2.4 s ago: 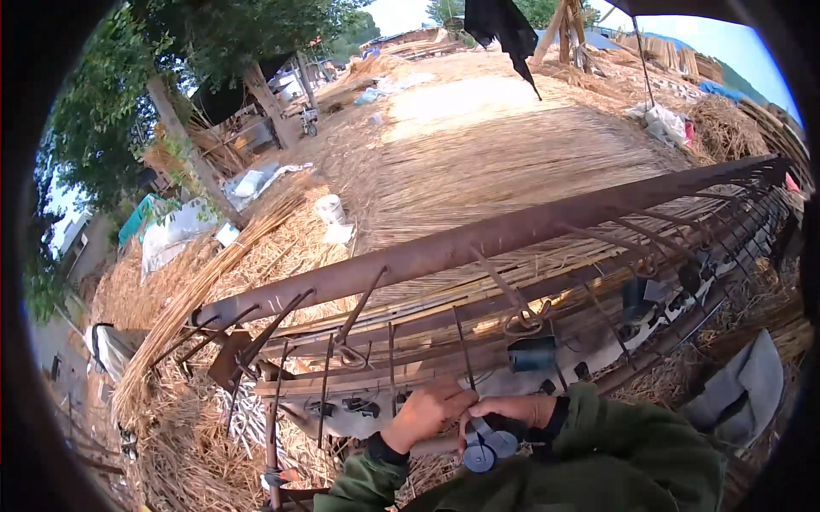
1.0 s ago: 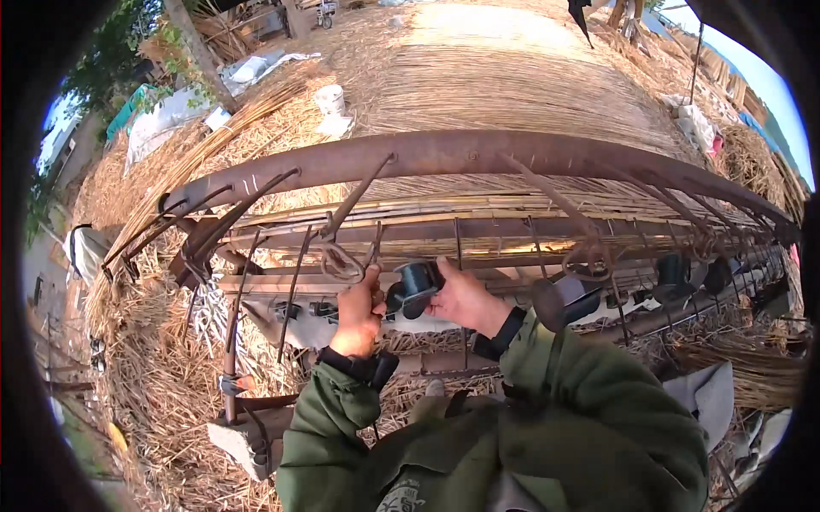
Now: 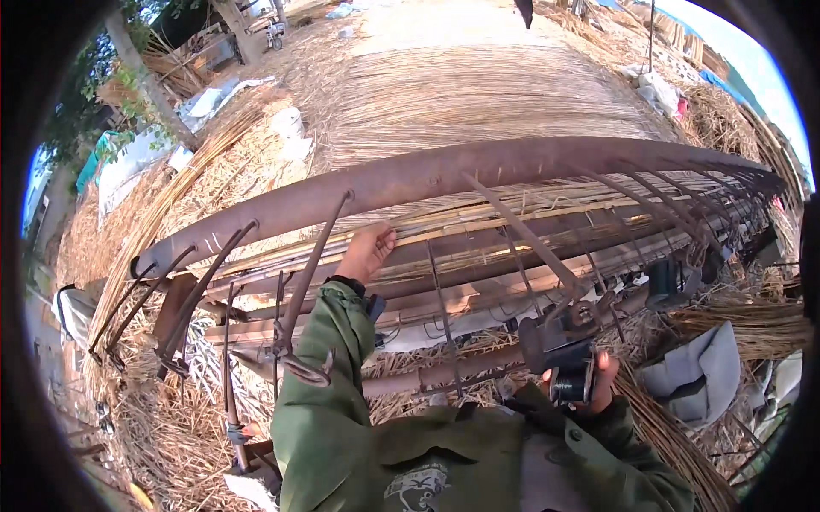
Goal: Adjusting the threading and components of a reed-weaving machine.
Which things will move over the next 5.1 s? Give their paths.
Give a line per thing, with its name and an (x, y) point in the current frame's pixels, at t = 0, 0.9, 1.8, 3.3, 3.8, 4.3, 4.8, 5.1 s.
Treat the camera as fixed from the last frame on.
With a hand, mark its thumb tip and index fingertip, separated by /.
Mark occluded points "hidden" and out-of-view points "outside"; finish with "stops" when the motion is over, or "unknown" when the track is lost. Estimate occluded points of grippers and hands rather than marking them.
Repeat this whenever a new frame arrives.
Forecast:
dark green thread spool in metal holder: (571, 376) (621, 435) (437, 328) (397, 379) (364, 377) (370, 383) (363, 366) (363, 366)
left hand: (378, 221)/(382, 225) (436, 330)/(437, 321) (370, 299)/(379, 304) (401, 394)/(362, 355) (370, 393)/(335, 339) (375, 410)/(349, 332) (420, 466)/(409, 454) (433, 502)/(423, 493)
right hand: (603, 357)/(560, 360) (646, 437)/(604, 441) (441, 276)/(410, 304) (394, 352)/(382, 332) (393, 345)/(360, 347) (414, 364)/(381, 335) (447, 396)/(441, 385) (442, 395)/(442, 384)

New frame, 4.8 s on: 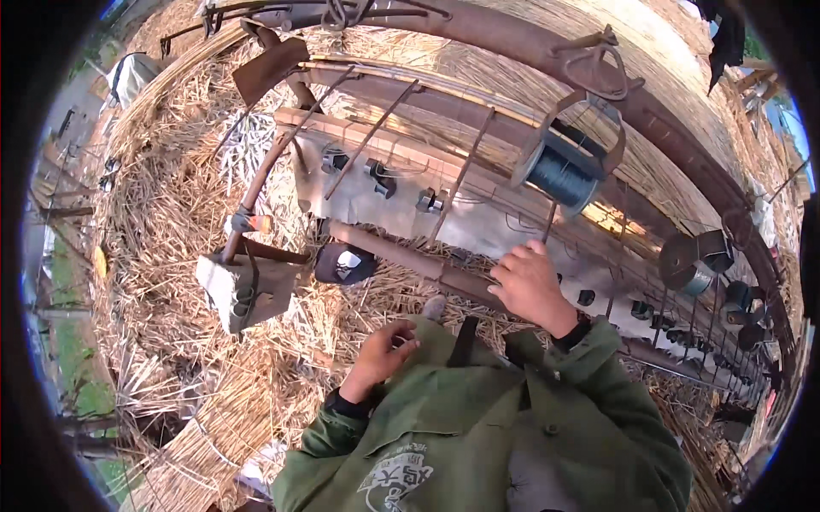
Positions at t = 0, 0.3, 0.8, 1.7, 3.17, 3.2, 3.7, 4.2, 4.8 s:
dark green thread spool in metal holder: (429, 201) (429, 201) (429, 201) (402, 211) (411, 212) (406, 194) (418, 161) (421, 219) (522, 301)
left hand: (417, 346)/(414, 327) (399, 392)/(394, 377) (367, 324)/(366, 306) (296, 232)/(299, 219) (408, 97)/(440, 78) (408, 74)/(438, 58) (386, 112)/(382, 121) (381, 143)/(396, 153) (447, 81)/(449, 87)
right hand: (495, 290)/(499, 276) (493, 286)/(501, 275) (405, 232)/(403, 189) (415, 194)/(414, 194) (418, 183)/(417, 169) (415, 165)/(416, 155) (432, 151)/(429, 136) (444, 176)/(418, 173) (570, 259)/(537, 233)

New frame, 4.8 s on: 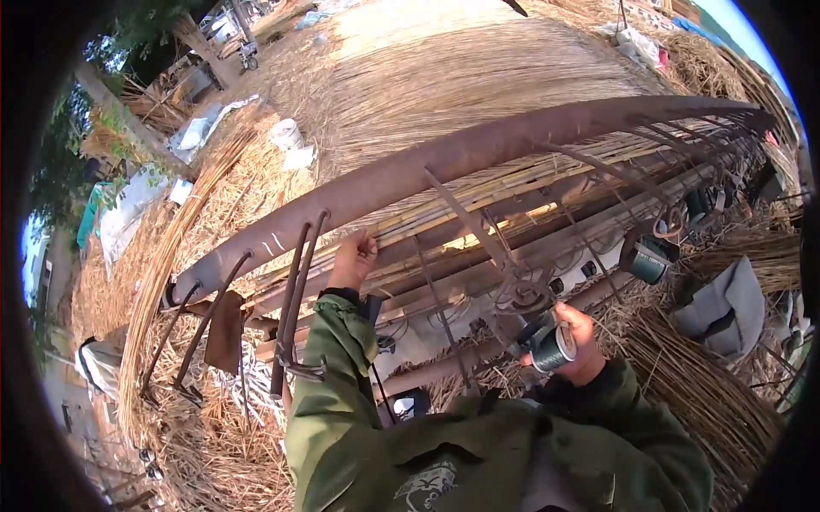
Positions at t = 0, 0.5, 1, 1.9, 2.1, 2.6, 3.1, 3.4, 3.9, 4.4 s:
dark green thread spool in metal holder: (552, 347) (568, 373) (524, 400) (403, 277) (397, 286) (400, 278) (449, 342) (492, 393) (483, 438) outside
left hand: (358, 231)/(363, 233) (377, 248)/(377, 237) (442, 393)/(440, 382) (416, 309)/(415, 291) (360, 268)/(364, 268) (371, 281)/(379, 282) (359, 318)/(361, 314) (368, 273)/(368, 275) (384, 267)/(386, 265) (401, 389)/(407, 346)
right hand: (561, 301)/(524, 306) (604, 343)/(555, 324) (533, 393)/(493, 378) (400, 265)/(390, 271) (407, 257)/(393, 262) (409, 250)/(396, 267) (433, 294)/(407, 319) (477, 358)/(448, 369) (466, 445)/(445, 420) (341, 479)/(288, 395)

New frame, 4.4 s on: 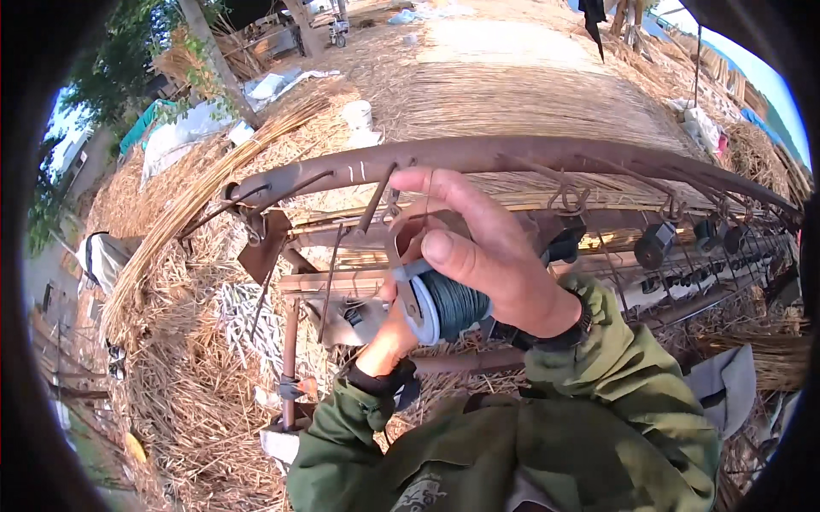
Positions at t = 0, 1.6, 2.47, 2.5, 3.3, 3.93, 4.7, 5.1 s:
dark green thread spool in metal holder: (442, 297) (437, 284) (432, 277) (430, 274) (421, 258) stops
dark green thread spool in metal holder: hidden hidden hidden hidden (363, 318) (392, 312) (390, 379) (368, 504)
left hand: (440, 303)/(450, 276) (427, 290)/(433, 285) (385, 266)/(378, 257) (381, 269)/(371, 258) (358, 264)/(356, 256) (381, 342)/(359, 317) (360, 384)/(340, 351) (325, 311)/(327, 303)
right hand: (430, 261)/(391, 213) (459, 309)/(450, 246) (449, 261)/(443, 237) (450, 263)/(443, 243) (375, 277)/(382, 281) (379, 278)/(378, 293) (376, 344)/(361, 363) (354, 506)/(331, 503)

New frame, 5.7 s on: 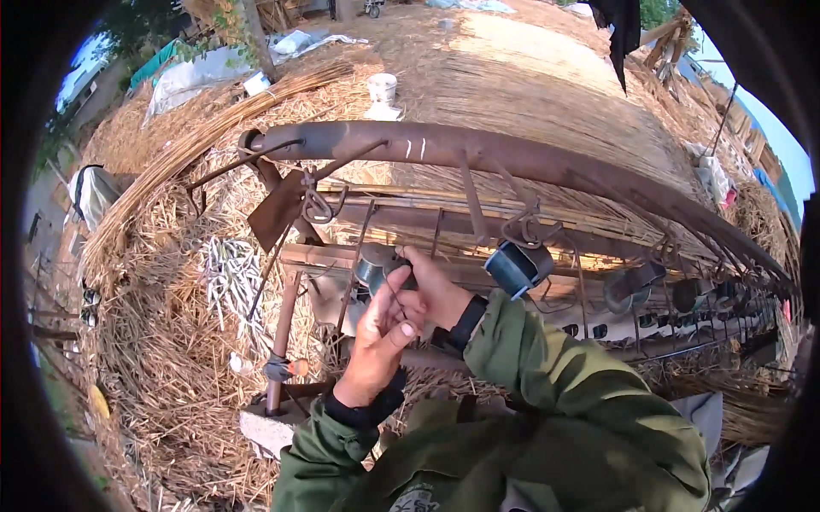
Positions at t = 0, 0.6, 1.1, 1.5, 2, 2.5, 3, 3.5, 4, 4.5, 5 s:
dark green thread spool in metal holder: (378, 270) (453, 371) (579, 357) (603, 357) (602, 389) (401, 303) (448, 276) (465, 440) (428, 399) (428, 390) (426, 329)
left hand: (413, 324)/(405, 271) (369, 320)/(385, 318) (390, 200)/(397, 198) (414, 209)/(417, 202) (424, 230)/(428, 230) (367, 271)/(362, 214) (390, 256)/(398, 262) (413, 215)/(418, 224) (398, 382)/(413, 396) (399, 384)/(401, 382) (428, 352)/(400, 301)
right hand: (397, 248)/(375, 266) (441, 333)/(423, 340) (611, 326)/(570, 328) (632, 335)/(601, 324) (631, 368)/(596, 343) (384, 273)/(374, 271) (462, 238)/(441, 249) (485, 437)/(450, 405) (387, 407)/(327, 334) (416, 374)/(391, 342) (424, 302)/(414, 298)

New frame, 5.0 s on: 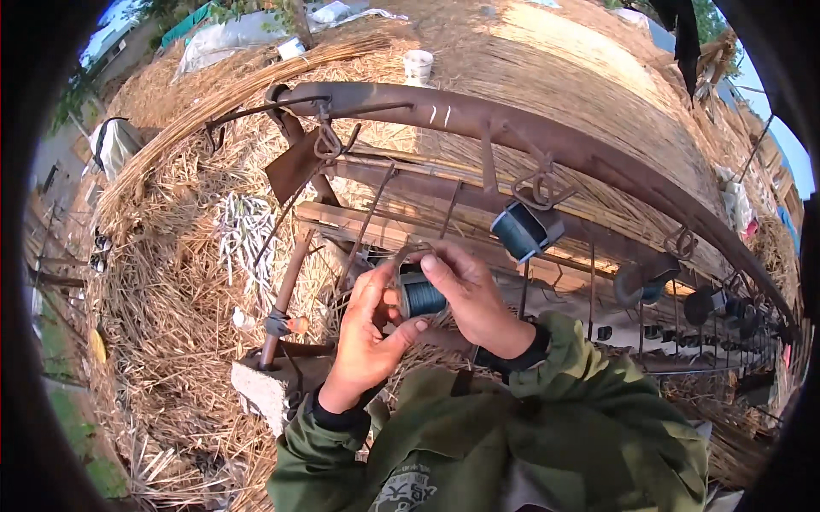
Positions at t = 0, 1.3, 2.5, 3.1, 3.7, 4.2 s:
dark green thread spool in metal holder: (422, 292) (362, 201) stops
pair of dark thread spools: hidden hidden hidden (329, 281) (381, 347) (376, 337)
left hand: (422, 318)/(400, 262) (377, 141)/(360, 130) (324, 269)/(331, 262) (283, 239)/(264, 206) (301, 256)/(301, 246) (244, 230)/(283, 202)
right hand: (423, 264)/(414, 261) (407, 327)/(410, 322) (399, 325)/(407, 320) (332, 243)/(315, 247) (356, 321)/(347, 342) (332, 319)/(352, 329)

